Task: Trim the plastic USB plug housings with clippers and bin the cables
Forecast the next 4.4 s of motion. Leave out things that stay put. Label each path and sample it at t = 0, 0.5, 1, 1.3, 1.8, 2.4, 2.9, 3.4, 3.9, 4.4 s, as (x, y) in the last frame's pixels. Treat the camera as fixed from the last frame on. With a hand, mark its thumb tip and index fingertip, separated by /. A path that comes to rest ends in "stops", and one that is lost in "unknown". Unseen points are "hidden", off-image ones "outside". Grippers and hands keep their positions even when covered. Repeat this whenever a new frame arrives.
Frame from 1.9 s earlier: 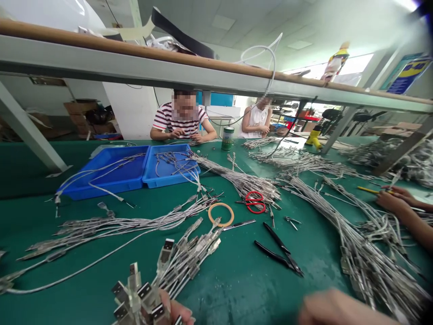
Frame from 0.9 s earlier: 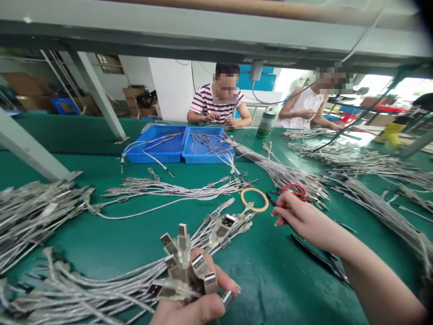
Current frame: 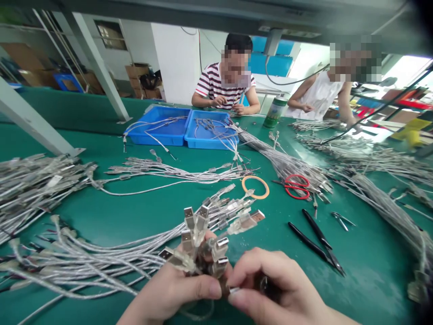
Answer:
bundle of silver USB cables: (189, 253) (193, 258) (194, 262) (193, 264) (188, 260) (188, 264) (195, 266) (196, 266) (199, 272) (204, 272)
thin metal blade: (267, 285) (261, 277) (261, 281) (261, 281) (253, 299) (273, 301) (267, 293) (275, 315) (283, 313) (277, 322)
left hand: (222, 289)/(219, 263) (221, 306)/(214, 267) (224, 311)/(217, 271) (225, 315)/(216, 268) (214, 314)/(211, 269) (218, 323)/(214, 273) (236, 313)/(225, 281) (230, 300)/(220, 280) outside/(223, 288) outside/(226, 291)
right hand: (231, 299)/(231, 292) (245, 313)/(244, 302) outside/(245, 310) outside/(243, 312) outside/(235, 303) outside/(229, 316) (232, 311)/(242, 302) (233, 314)/outside (246, 297)/(243, 313) outside/(224, 313)

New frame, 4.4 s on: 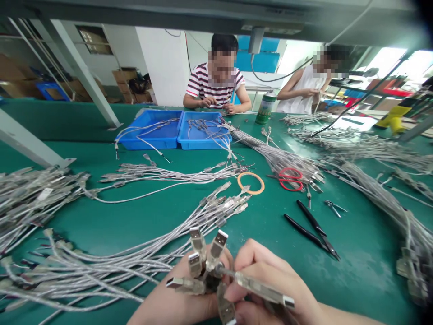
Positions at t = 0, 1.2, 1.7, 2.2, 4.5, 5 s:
thin metal blade: (279, 311) (310, 275) (305, 280) (286, 281) (263, 246) (266, 278)
right hand: (229, 322)/(223, 307) (271, 260)/(249, 250) (267, 269)/(247, 248) (245, 272)/(253, 280) (271, 249)/(259, 245) (268, 281)/(264, 280)

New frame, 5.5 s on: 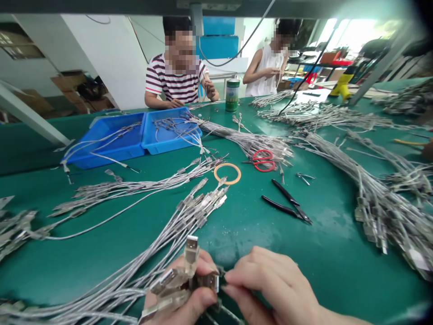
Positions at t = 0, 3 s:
thin metal blade: (229, 283) (242, 294)
right hand: (234, 280)/(230, 281) (240, 297)/(249, 302)

